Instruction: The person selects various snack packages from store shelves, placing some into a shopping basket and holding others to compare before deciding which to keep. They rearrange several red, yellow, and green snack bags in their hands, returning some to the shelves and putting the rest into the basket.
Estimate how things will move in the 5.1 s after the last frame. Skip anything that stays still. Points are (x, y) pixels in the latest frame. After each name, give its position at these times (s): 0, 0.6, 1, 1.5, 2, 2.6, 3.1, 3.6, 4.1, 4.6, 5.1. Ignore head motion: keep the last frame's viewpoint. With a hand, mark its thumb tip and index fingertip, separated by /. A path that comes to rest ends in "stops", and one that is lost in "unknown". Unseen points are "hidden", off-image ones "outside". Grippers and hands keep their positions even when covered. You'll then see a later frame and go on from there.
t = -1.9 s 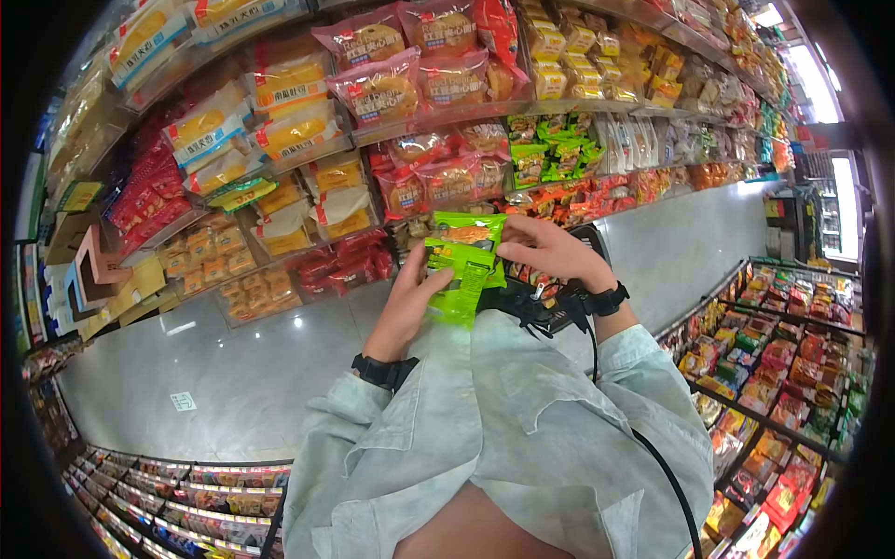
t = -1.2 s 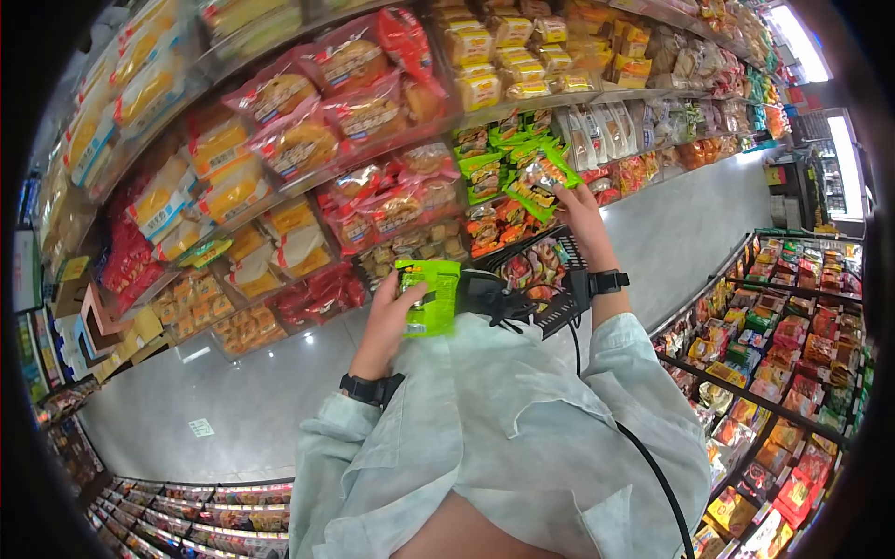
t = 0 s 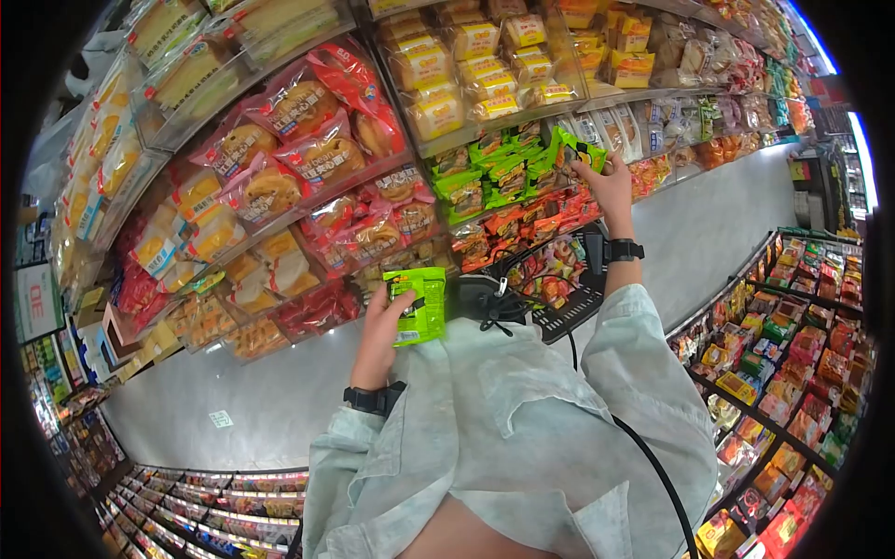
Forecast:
lime green snack packet: (573, 158) (552, 146) (529, 144) (544, 139) (533, 138) stops
lime green snack packet: (417, 305) (402, 303) (391, 300) (394, 298) (395, 291) (409, 266) (413, 270) (469, 188) (453, 166) stops
left hand: (410, 294)/(411, 281) (394, 290)/(396, 278) (382, 289)/(383, 277) (385, 286)/(386, 274) (383, 290)/(383, 269) (400, 281)/(393, 256) (406, 283)/(395, 252) (401, 287)/(403, 264) (394, 297)/(401, 279) (374, 303)/(383, 295) (340, 351)/(343, 353)
right hand: (576, 163)/(592, 153) (561, 155)/(552, 138) (538, 144)/(535, 132) (544, 140)/(548, 126) (496, 184)/(491, 171) (437, 277)/(429, 261) (431, 294)/(424, 258) (457, 205)/(481, 171) (438, 166)/(461, 138) (480, 190)/(480, 183) (542, 323)/(539, 326)

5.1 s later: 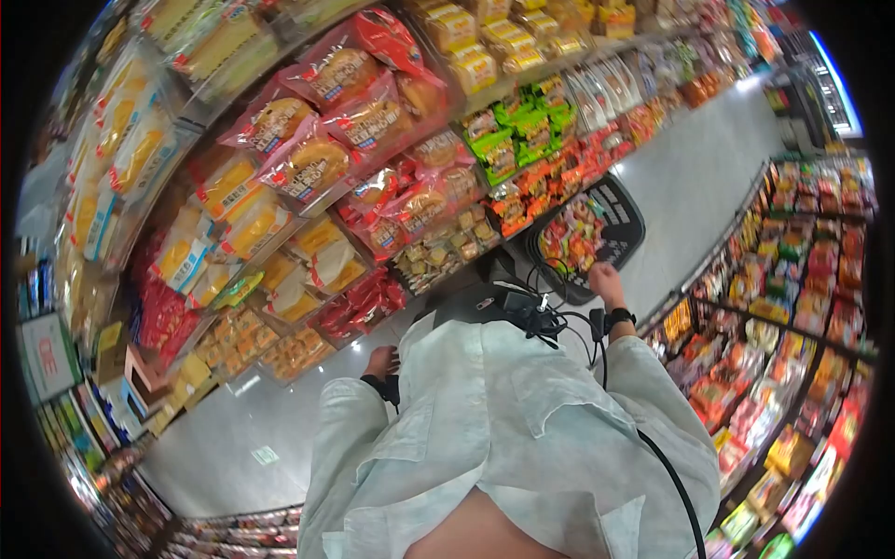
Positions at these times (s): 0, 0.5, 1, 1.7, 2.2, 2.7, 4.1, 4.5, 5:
left hand: (393, 344)/(396, 347) (388, 328)/(389, 333) (432, 333)/(430, 333) (464, 405)/(460, 400) (601, 348)/(592, 361) (591, 336)/(589, 343) (655, 314)/(655, 313) (686, 327)/(683, 325) (669, 286)/(652, 293)
right hand: (590, 269)/(589, 273) (548, 428)/(545, 427) (546, 448)/(543, 445) (555, 467)/(549, 469) (610, 450)/(603, 452) (663, 393)/(663, 395) (734, 254)/(732, 255) (732, 232)/(728, 229) (696, 174)/(691, 175)

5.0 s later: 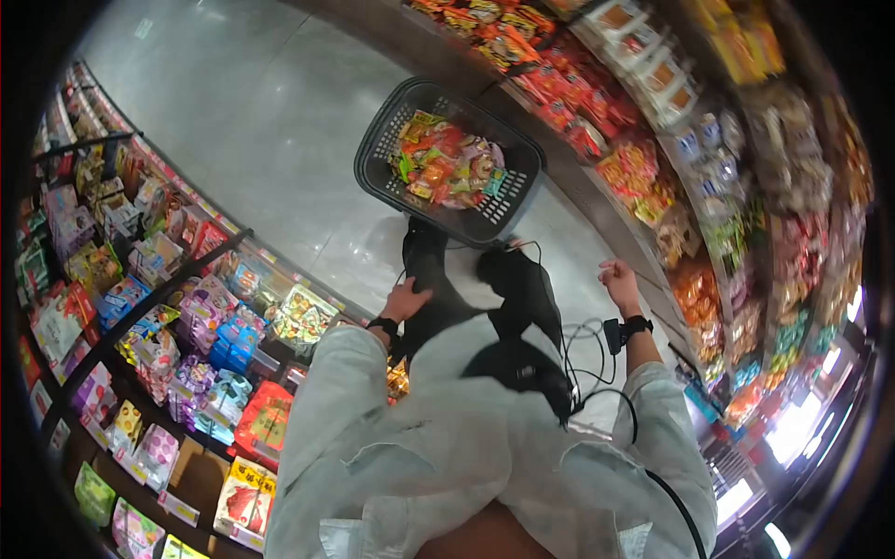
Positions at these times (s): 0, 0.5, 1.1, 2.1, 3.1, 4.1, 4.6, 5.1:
lilac snack packet: hidden hidden hidden hidden (415, 178) (451, 159) (532, 162) (651, 402)
lilac snack packet: hidden hidden hidden hidden hidden hidden (522, 190) (618, 407)
green packet with black and yellow label: hidden hidden hidden hidden hidden (453, 179) (509, 213) (607, 417)
bunch of orange and red snack packets: hidden (433, 173) (433, 173) (433, 176) (437, 188) (464, 187) (511, 244) (596, 439)
left hand: (429, 293)/(410, 277) (449, 268)/(431, 257) (438, 260)/(431, 260) (430, 246)/(428, 249) (429, 249)/(428, 251) (422, 243)/(421, 247) (465, 244)/(461, 185) (583, 453)/(601, 392)
right hand: (605, 273)/(601, 267) (464, 168)/(464, 168) (451, 173)/(452, 152) (435, 181)/(438, 155) (453, 187)/(427, 187) (468, 195)/(453, 169) (502, 270)/(515, 189) (578, 450)/(635, 413)

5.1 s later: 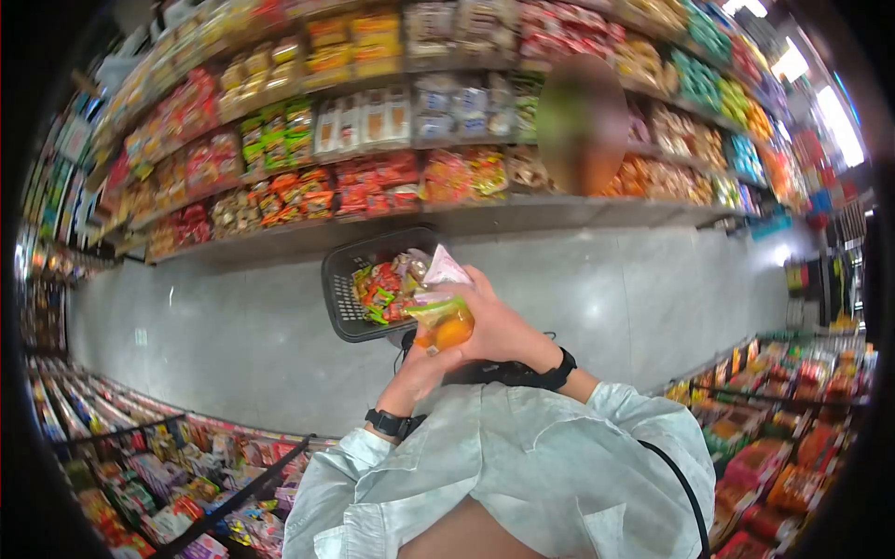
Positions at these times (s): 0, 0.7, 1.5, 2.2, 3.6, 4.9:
lilac snack packet: (445, 268) (667, 276) (726, 208) (696, 163) (637, 129) hidden
lilac snack packet: (434, 296) (631, 284) (687, 206) (667, 160) (639, 124) (623, 108)
green packet with black and yellow label: (438, 310) (626, 296) (680, 202) (662, 160) (635, 127) (605, 138)
bunch of orange and red snack packets: (446, 331) (632, 324) (684, 226) (673, 179) (652, 143) (625, 152)
left hand: (458, 352)/(444, 304) (630, 320)/(626, 301) (682, 210)/(680, 219) (669, 165)/(664, 170) (646, 132)/(638, 137) (616, 146)/(610, 144)
right hand: (448, 352)/(441, 286) (643, 333)/(660, 283) (734, 215)/(725, 205) (700, 166)/(695, 153) (644, 131)/(632, 127) (631, 115)/(625, 107)

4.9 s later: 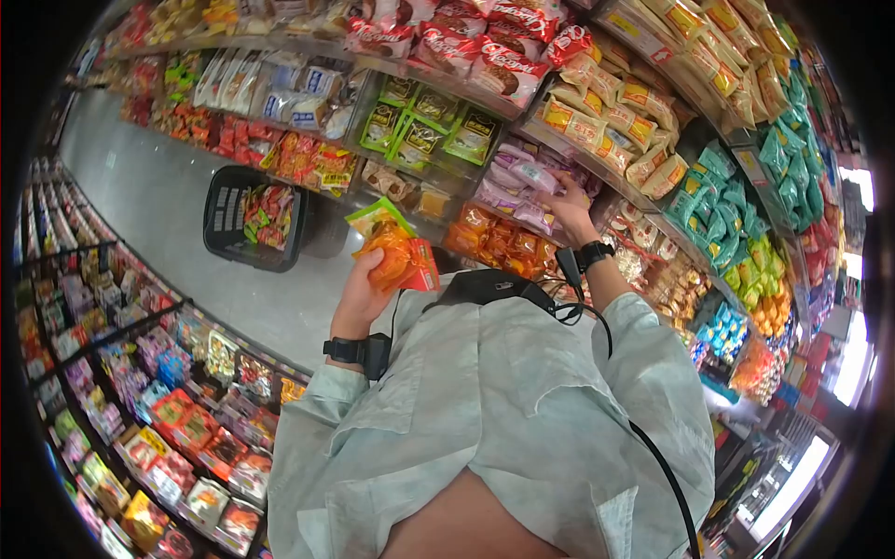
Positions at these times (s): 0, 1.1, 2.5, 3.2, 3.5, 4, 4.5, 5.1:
green packet with black and yellow label: (380, 225) (356, 361) (219, 376) (246, 306) (294, 348) (389, 311) (448, 283) (487, 219)
bunch of orange and red snack packets: (401, 260) (379, 399) (217, 416) (186, 376) (205, 381) (258, 370) (302, 336) (327, 195)
left hand: (378, 250)/(396, 234) (358, 403)/(366, 377) (207, 422)/(209, 397) (179, 378)/(188, 356) (198, 379)/(211, 362) (251, 368)/(265, 346) (295, 330)/(314, 312) (321, 182)/(341, 176)
right hand: (537, 193)/(546, 174) (475, 242)/(468, 227) (202, 398)/(201, 391) (202, 324)/(210, 308) (262, 361)/(254, 336) (367, 337)/(381, 316) (431, 302)/(445, 284) (481, 217)/(486, 211)

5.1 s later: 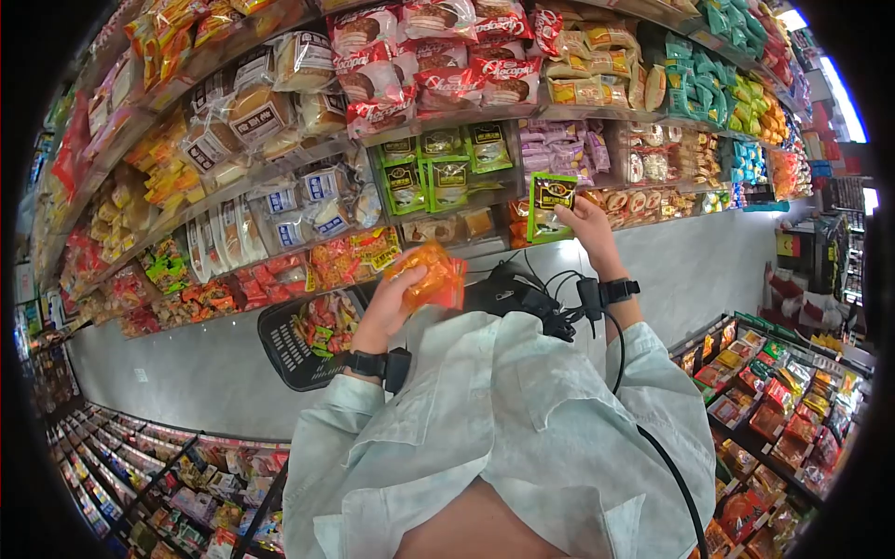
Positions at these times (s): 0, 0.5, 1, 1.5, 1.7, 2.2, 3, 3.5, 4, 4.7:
green packet with black and yellow label: (551, 207) (487, 150) (480, 155) (481, 180) (481, 176) (486, 185) stops
bunch of orange and red snack packets: (431, 277) (409, 259) (431, 259) (430, 264) (432, 262) (429, 263) (425, 265) (432, 251) (538, 281) (568, 317)
left hand: (420, 269)/(427, 253) (392, 255)/(401, 243) (415, 255)/(418, 239) (415, 257)/(418, 241) (418, 257)/(421, 242) (412, 259)/(417, 244) (409, 259)/(415, 244) (417, 245)/(429, 224) (543, 289)/(538, 242) (583, 320)/(579, 292)
right hand: (559, 210)/(555, 202) (503, 145)/(512, 131) (500, 187)/(494, 178) (495, 155)/(493, 147) (492, 160)/(491, 140) (506, 169)/(497, 161) (536, 174)/(532, 167) (561, 221)/(557, 213) (574, 282)/(562, 258) (588, 313)/(578, 298)

